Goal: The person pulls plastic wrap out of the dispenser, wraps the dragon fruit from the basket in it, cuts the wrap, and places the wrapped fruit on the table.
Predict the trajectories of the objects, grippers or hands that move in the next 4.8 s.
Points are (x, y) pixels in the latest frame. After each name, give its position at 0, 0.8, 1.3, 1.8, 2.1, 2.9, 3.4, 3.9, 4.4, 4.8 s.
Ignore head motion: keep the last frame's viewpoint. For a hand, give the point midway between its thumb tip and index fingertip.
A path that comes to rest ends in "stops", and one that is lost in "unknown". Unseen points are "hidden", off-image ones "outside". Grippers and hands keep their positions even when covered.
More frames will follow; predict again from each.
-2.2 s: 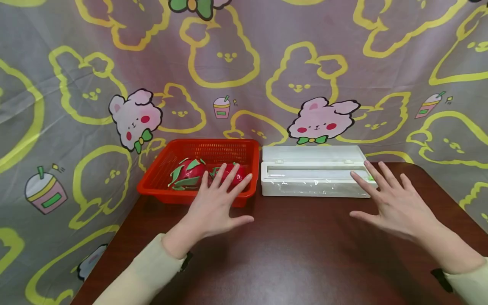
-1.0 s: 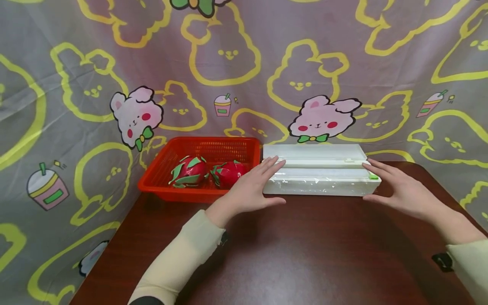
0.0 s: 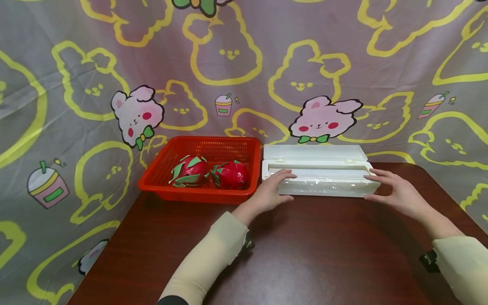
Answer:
clear plastic wrap sheet: (323, 183) (325, 184) (324, 183) (327, 179) (327, 175) (326, 167) (326, 163) (326, 160) (326, 156) (327, 153)
left hand: (295, 187) (286, 188) (288, 185) (289, 180) (290, 176) (288, 160) (288, 151) (287, 145) (287, 139) (288, 134)
right hand: (366, 189) (368, 190) (370, 186) (372, 180) (372, 177) (370, 165) (371, 158) (374, 151) (379, 143) (383, 138)

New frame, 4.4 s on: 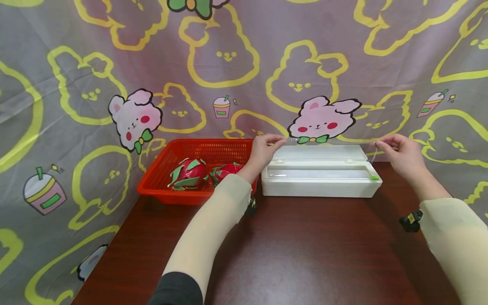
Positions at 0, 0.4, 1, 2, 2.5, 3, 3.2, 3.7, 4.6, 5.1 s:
clear plastic wrap sheet: (325, 157) (326, 154) (328, 149) (330, 142) (331, 138) (331, 134) (333, 132) (333, 129) (336, 124) (337, 120)
left hand: (286, 140) (286, 135) (287, 127) (288, 113) (289, 105) (289, 99) (289, 95) (290, 88) (292, 79) (292, 70)
right hand: (378, 143) (382, 137) (387, 130) (394, 115) (398, 106) (403, 96) (406, 92) (413, 85) (424, 72) (428, 63)

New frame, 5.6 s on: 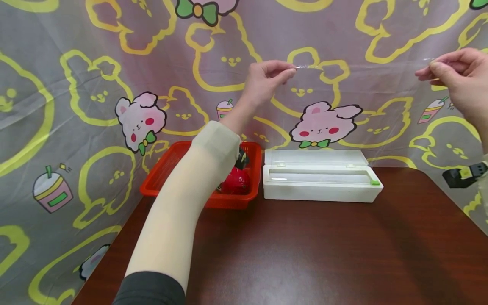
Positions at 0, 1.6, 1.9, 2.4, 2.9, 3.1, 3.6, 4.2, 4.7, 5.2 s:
clear plastic wrap sheet: (339, 121) (345, 120) (349, 128) (358, 150) (361, 174) (361, 188) (350, 215) (339, 228) (337, 236) (337, 241)
left hand: (296, 70) (298, 72) (300, 87) (302, 126) (299, 162) (299, 178) (302, 212) (296, 250) (293, 267) (290, 286)
right hand: (432, 63) (456, 64) (465, 81) unknown

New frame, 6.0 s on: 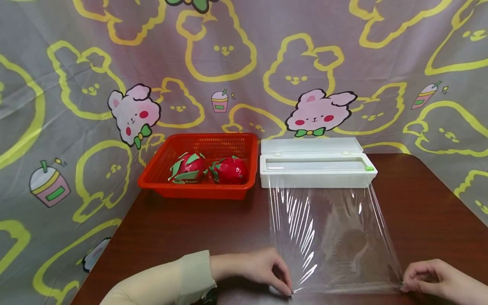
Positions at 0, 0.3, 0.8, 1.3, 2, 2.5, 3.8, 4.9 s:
left hand: (290, 295) (289, 298) (287, 300) (286, 285) (279, 249) (278, 258) (217, 166) (197, 159)
right hand: (409, 287) (411, 293) (415, 303) (415, 292) (377, 254) (373, 256) stops

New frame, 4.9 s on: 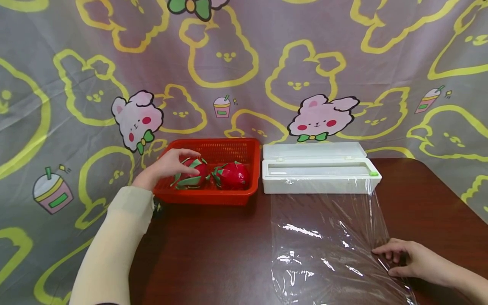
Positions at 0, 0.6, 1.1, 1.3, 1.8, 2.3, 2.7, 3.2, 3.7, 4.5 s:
red dragon fruit with long green leaves: (191, 174) (192, 173) (191, 173) (188, 174) (190, 176) (190, 175) (190, 174) (190, 167) (195, 150) (244, 157)
left hand: (199, 164) (197, 169) (191, 170) (189, 170) (197, 172) (197, 173) (196, 172) (195, 163) (198, 144) (248, 151)

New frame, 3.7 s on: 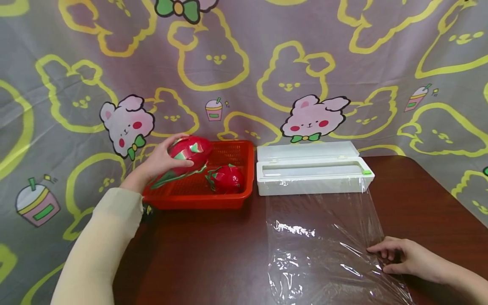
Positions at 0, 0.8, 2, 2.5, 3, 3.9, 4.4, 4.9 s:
red dragon fruit with long green leaves: (187, 155) (237, 162) (308, 206) (327, 214) (332, 221) (330, 225) (329, 227) (330, 230)
left hand: (190, 148) (241, 155) (313, 204) (334, 212) (339, 218) (335, 221) (330, 225) (330, 228)
right hand: (374, 262) (374, 261) (375, 261) (374, 261) (374, 261) (384, 260) (399, 284) outside

